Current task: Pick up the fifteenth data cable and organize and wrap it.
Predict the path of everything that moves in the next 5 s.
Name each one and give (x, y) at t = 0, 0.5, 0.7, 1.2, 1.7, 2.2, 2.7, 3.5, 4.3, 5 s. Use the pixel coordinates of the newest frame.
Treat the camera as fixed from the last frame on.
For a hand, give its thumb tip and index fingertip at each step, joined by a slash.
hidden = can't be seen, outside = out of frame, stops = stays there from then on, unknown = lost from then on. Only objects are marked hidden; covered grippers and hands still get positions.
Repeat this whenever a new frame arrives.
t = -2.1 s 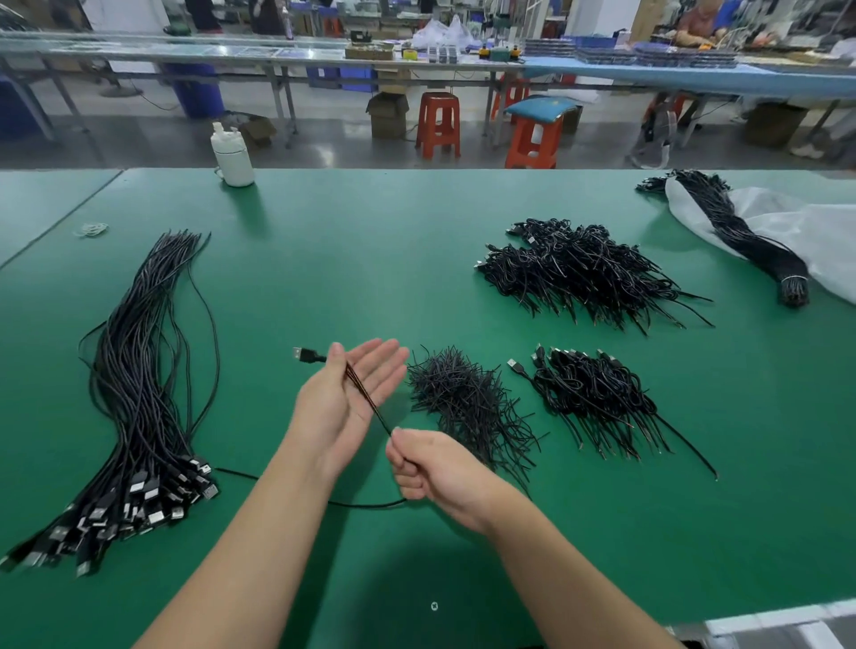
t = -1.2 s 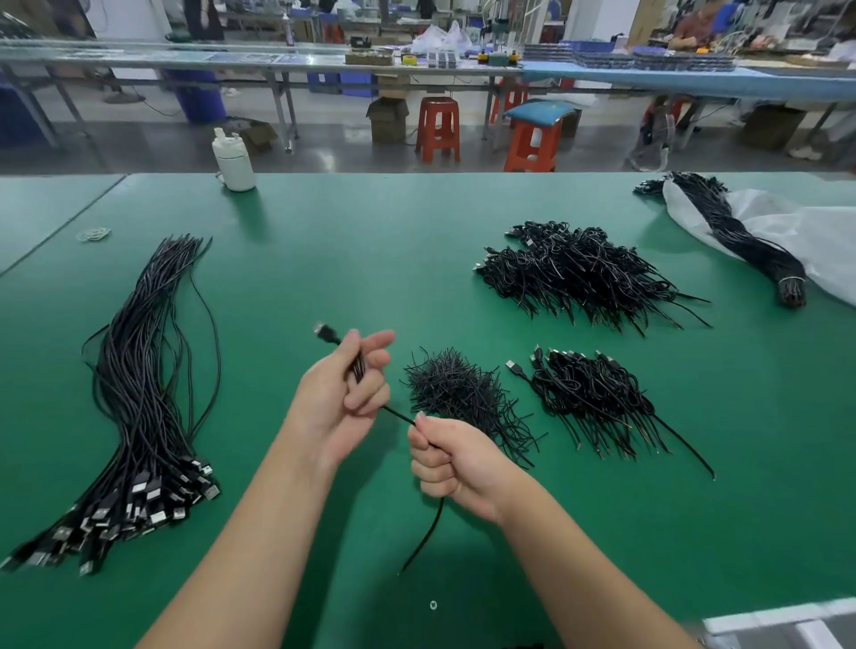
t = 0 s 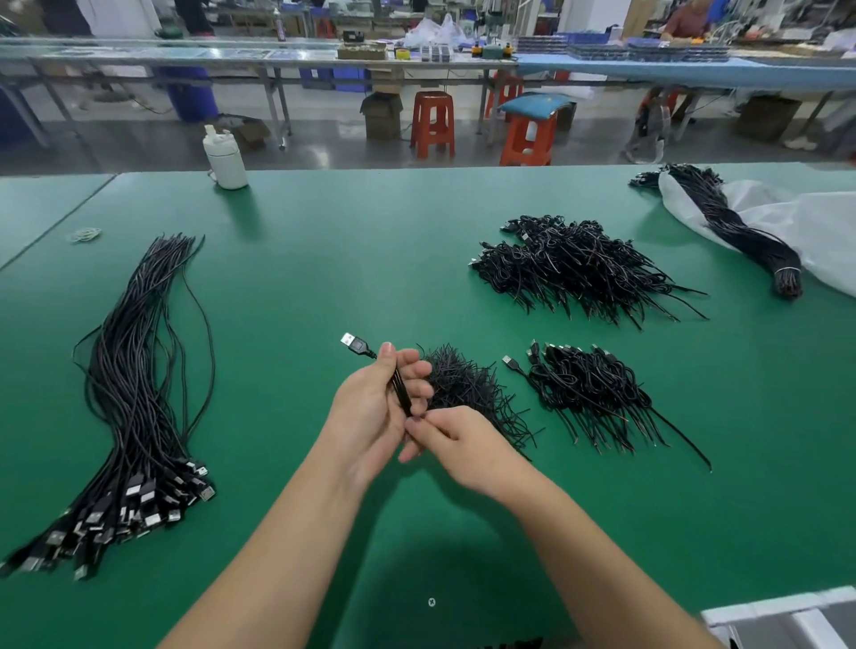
black USB data cable: (399, 387) (421, 409) (425, 423) (432, 408) (440, 397) (433, 395) (493, 395) (451, 405) (442, 427) (424, 435)
black twist tie: hidden hidden hidden hidden hidden hidden hidden (402, 403) (419, 414) (436, 423)
left hand: (392, 346)/(419, 358) (437, 374)/(446, 406) (441, 394)/(469, 426) (431, 385)/(451, 420) (429, 370)/(414, 405) (444, 393)/(437, 403) (445, 430)/(428, 434) (389, 409)/(391, 415) (424, 425)/(442, 425) (436, 419)/(434, 424)
right hand: (407, 423)/(406, 454) (413, 442)/(426, 426) (413, 454)/(424, 435) (434, 424)/(423, 396) (443, 413)/(442, 392) (437, 418)/(415, 400) (498, 405)/(491, 432) (453, 416)/(447, 440) (441, 417)/(439, 441) (435, 434)/(449, 450)

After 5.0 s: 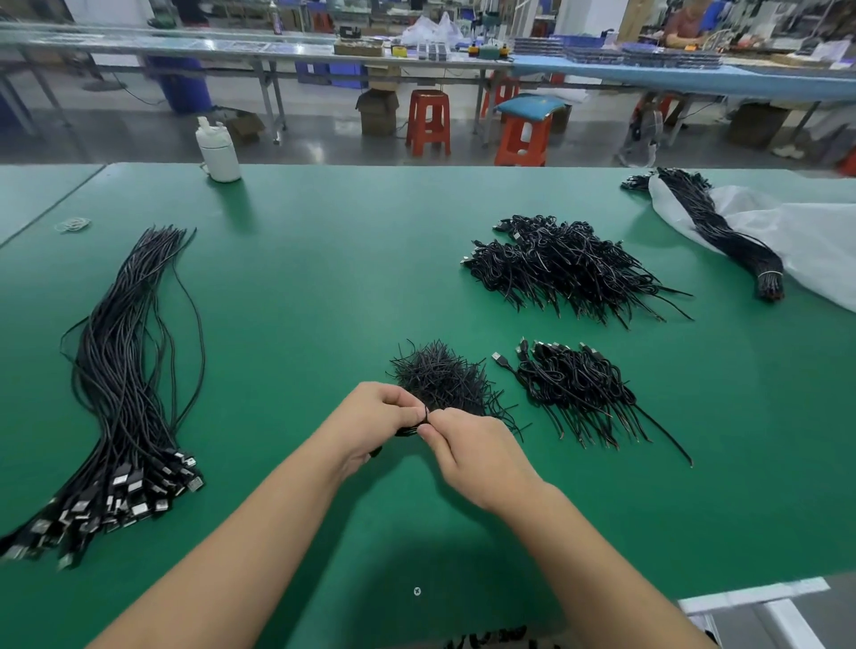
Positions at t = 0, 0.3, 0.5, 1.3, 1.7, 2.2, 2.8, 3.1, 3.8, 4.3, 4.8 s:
black USB data cable: (412, 427) (412, 432) (411, 440) (407, 455) (400, 444) (408, 443) (424, 410) (429, 406) (436, 411) (437, 415) (440, 426)
black twist tie: (424, 416) (424, 424) (425, 433) (412, 447) (409, 436) (417, 431) (421, 403) (424, 404) (425, 418) (428, 413) (432, 406)
left hand: (424, 412)/(423, 416) (427, 404)/(421, 424) (432, 417)/(424, 435) (403, 446)/(405, 445) (402, 426)/(409, 438) (410, 432)/(412, 432) (417, 401)/(419, 399) (421, 405)/(421, 405) (419, 427)/(420, 423) (425, 415)/(423, 420) (427, 408)/(426, 411)
right hand: (423, 426)/(437, 442) (421, 435)/(433, 442) (419, 440)/(433, 444) (410, 454)/(440, 440) (410, 435)/(433, 435) (420, 427)/(436, 416) (422, 409)/(428, 404) (423, 406)/(430, 410) (430, 421)/(431, 412) (431, 417)/(433, 420) (436, 397)/(439, 393)

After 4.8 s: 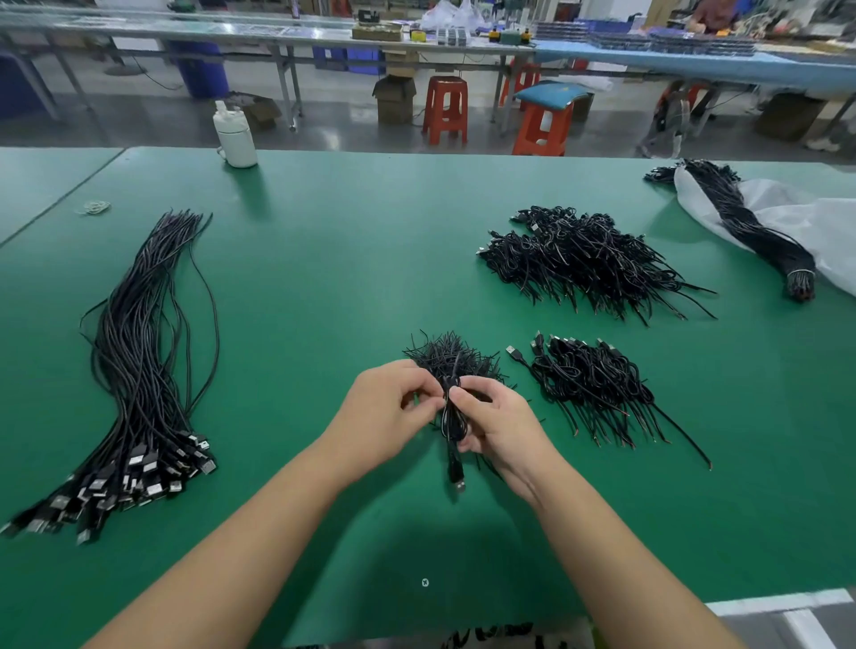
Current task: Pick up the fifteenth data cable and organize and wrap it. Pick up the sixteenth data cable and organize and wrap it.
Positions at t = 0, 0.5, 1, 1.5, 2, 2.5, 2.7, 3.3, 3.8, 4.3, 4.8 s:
black USB data cable: (452, 419) (447, 401) (451, 400) (456, 412) (459, 392) (470, 418) (471, 405) (564, 357) hidden hidden hidden
black USB data cable: (218, 327) (218, 327) (218, 327) (218, 327) (218, 327) (218, 327) (218, 327) (218, 327) (218, 327) (218, 327) (252, 333)
black twist tie: (445, 399) (434, 396) (442, 391) (445, 391) (442, 390) (472, 395) (466, 388) hidden hidden hidden hidden
left hand: (440, 400)/(439, 404) (428, 398)/(424, 402) (433, 391)/(431, 395) (435, 389)/(435, 392) (432, 389)/(429, 396) (431, 416)/(454, 411) (439, 397)/(450, 387) (338, 408)/(341, 389) (334, 414)/(340, 409) (185, 406)/(190, 397) (276, 375)/(283, 355)
right hand: (449, 389)/(452, 385) (445, 409)/(435, 394) (456, 384)/(443, 379) (448, 382)/(449, 377) (450, 402)/(441, 391) (458, 395)/(463, 425) (465, 385)/(456, 404) (557, 343)/(574, 344) (524, 400)/(520, 401) stops

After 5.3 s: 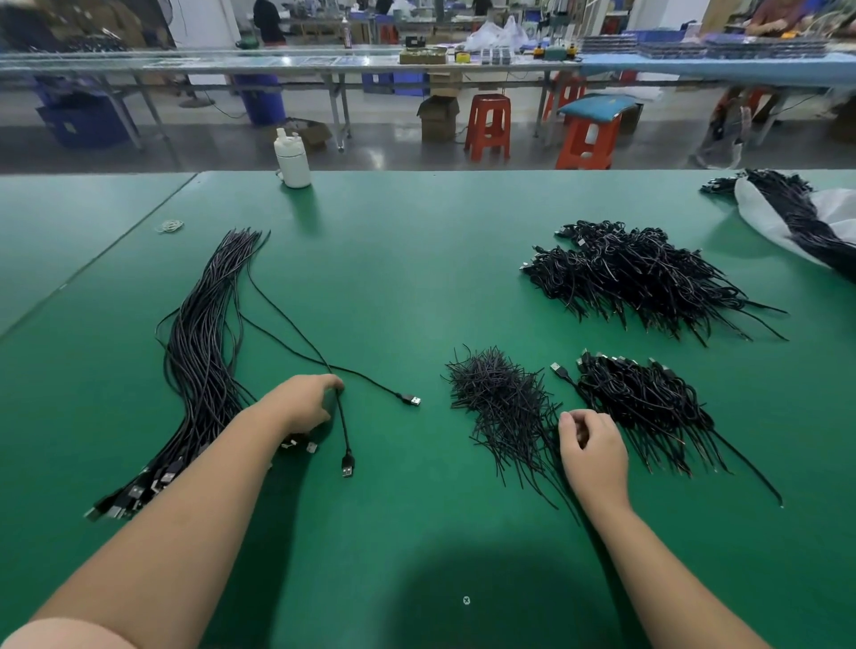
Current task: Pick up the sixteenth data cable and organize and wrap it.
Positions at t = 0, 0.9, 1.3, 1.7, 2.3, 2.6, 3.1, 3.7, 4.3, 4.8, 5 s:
black USB data cable: (297, 353) (314, 356) (411, 464) (422, 448) (422, 456) (431, 460) (451, 405) (452, 420) (422, 384) (438, 380) (429, 394)
left hand: (322, 412)/(341, 385) (401, 359)/(402, 361) (474, 354)/(476, 357) (482, 350)/(512, 366) (413, 305)/(464, 314) (456, 375)/(470, 432) (421, 363)/(449, 367) (435, 351)/(458, 380) (416, 339)/(449, 346) (436, 378)/(454, 391) (431, 356)/(460, 363)
right hand: (565, 417)/(561, 425) (572, 415)/(568, 421) (512, 375)/(492, 385) (464, 382)/(471, 420) (448, 384)/(444, 421) (460, 375)/(464, 409) (462, 392)/(467, 423) (471, 407)/(481, 435) (443, 410)/(455, 446) (461, 378)/(466, 410) (440, 401)/(435, 434)

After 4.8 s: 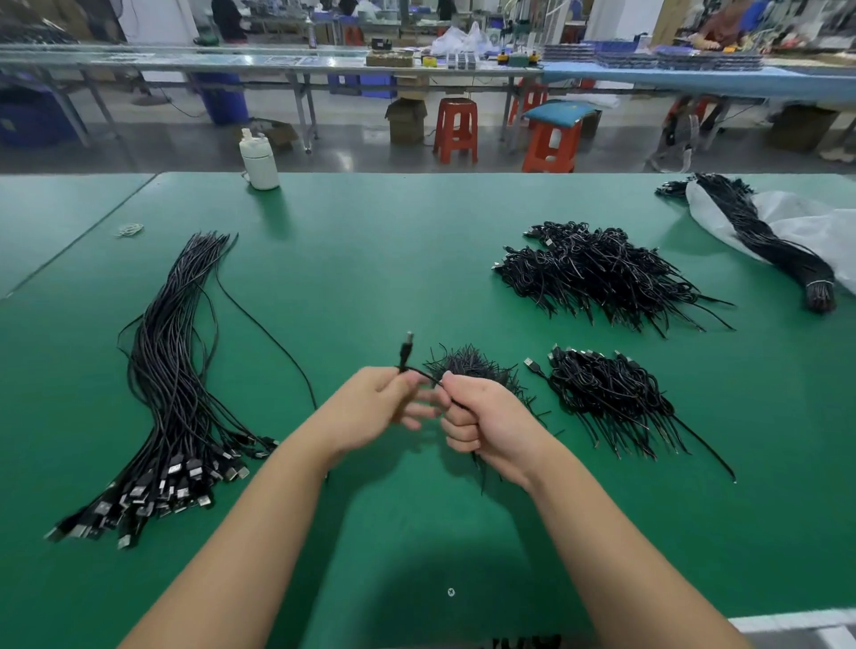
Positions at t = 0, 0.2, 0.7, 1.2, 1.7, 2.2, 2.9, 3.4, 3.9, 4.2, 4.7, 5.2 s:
black USB data cable: (417, 377) (409, 392) (424, 391) (433, 401) (459, 395) (449, 382) (476, 388) (505, 391) (495, 401) (500, 399) (472, 410) (468, 404)
left hand: (415, 376)/(433, 388) (410, 354)/(438, 361) (427, 349)/(440, 374) (457, 374)/(464, 413) (461, 379)/(456, 414) (473, 383)/(453, 374) (459, 374)/(460, 374) (456, 401)/(443, 399) (455, 392)/(448, 393) (438, 386)/(434, 395) (424, 406)/(422, 411) (422, 405)/(431, 398)
right hand: (440, 374)/(446, 405) (420, 398)/(416, 431) (412, 418)/(415, 385) (421, 430)/(426, 408) (441, 409)/(452, 408) (457, 405)/(455, 409) (475, 394)/(473, 415) (503, 404)/(499, 423) (495, 411)/(493, 432) (500, 413)/(496, 429) (467, 394)/(460, 399) (463, 386)/(445, 395)

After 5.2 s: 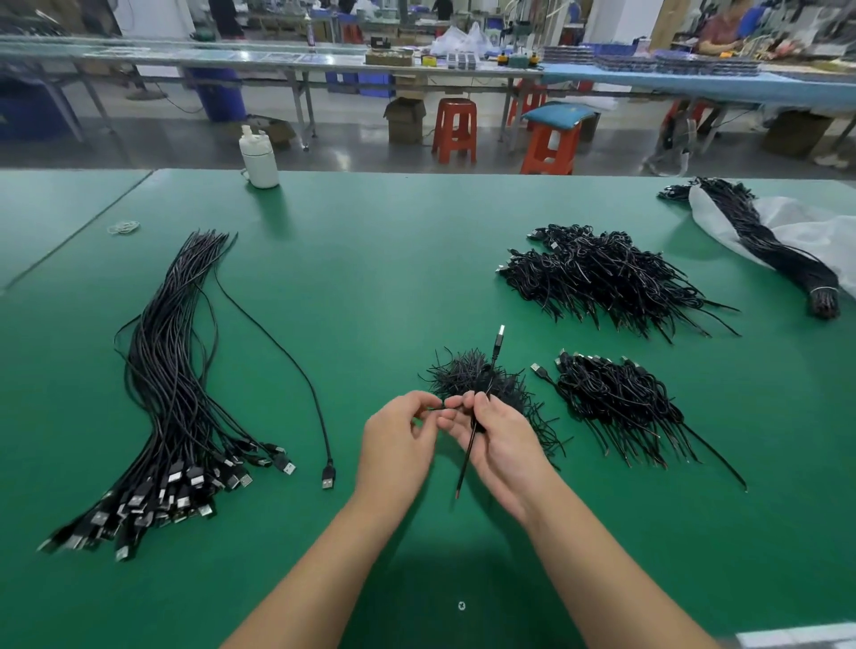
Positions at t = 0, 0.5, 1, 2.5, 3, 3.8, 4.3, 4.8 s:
black USB data cable: (479, 412) (450, 398) (457, 396) (452, 431) (455, 444) (456, 427) (472, 422) (479, 411)
black twist tie: (445, 408) (435, 388) (451, 407) (460, 424) (458, 436) (449, 412) (464, 411) (465, 400)
left hand: (432, 413)/(441, 405) (429, 391)/(435, 393) (443, 416)/(441, 418) (464, 396)/(461, 429) (450, 438)/(450, 446) (452, 425)/(447, 423) (456, 412)/(451, 417) (459, 400)/(457, 408)
right hand: (474, 394)/(456, 403) (449, 410)/(441, 427) (455, 405)/(456, 424) (455, 434)/(473, 444) (449, 447)/(472, 452) (468, 424)/(459, 414) (468, 411)/(473, 398) (485, 409)/(465, 391)

